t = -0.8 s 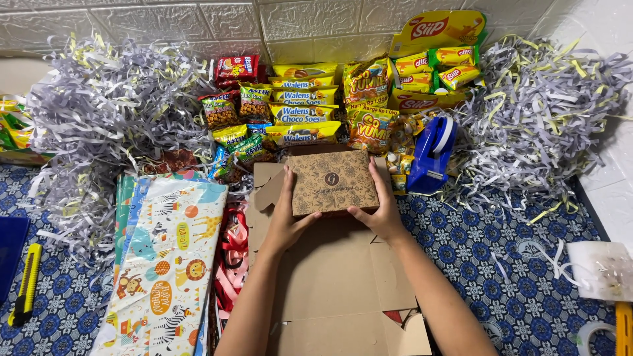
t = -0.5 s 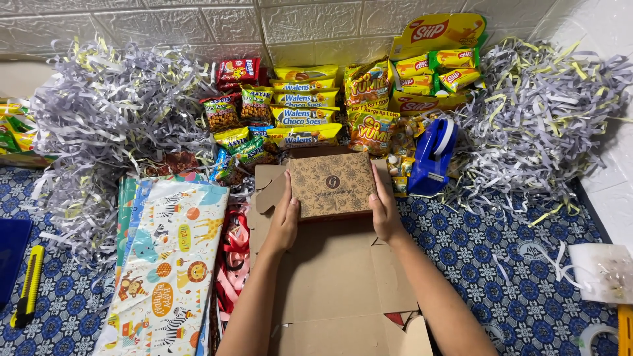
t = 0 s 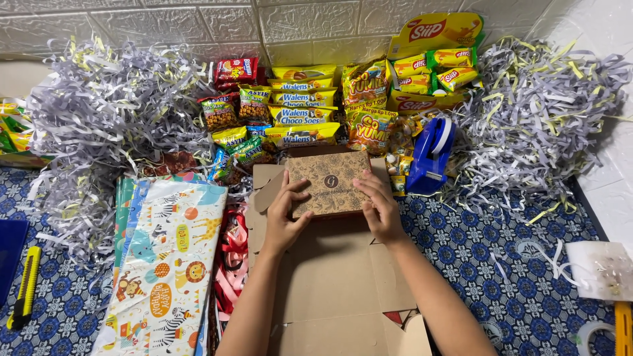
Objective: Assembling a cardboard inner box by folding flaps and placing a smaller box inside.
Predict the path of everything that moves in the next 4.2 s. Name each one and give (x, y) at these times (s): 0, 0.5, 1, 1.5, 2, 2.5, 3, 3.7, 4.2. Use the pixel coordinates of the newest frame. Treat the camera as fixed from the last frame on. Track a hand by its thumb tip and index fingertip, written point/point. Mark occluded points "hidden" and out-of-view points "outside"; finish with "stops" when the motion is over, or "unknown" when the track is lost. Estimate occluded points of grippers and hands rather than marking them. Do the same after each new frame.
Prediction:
left hand: (317, 210)/(310, 198) (327, 215)/(310, 198) (324, 217)/(321, 197) (321, 214)/(284, 171) (299, 202)/(284, 173) (302, 202)/(285, 171) (321, 217)/(316, 192) (323, 212)/(320, 199) (310, 208)/(319, 195)
right hand: (362, 202)/(352, 185) (341, 215)/(347, 195) (344, 214)/(346, 196) (349, 209)/(353, 184) (361, 203)/(367, 169) (364, 198)/(370, 166) (356, 218)/(354, 182) (344, 210)/(349, 186) (355, 206)/(352, 179)

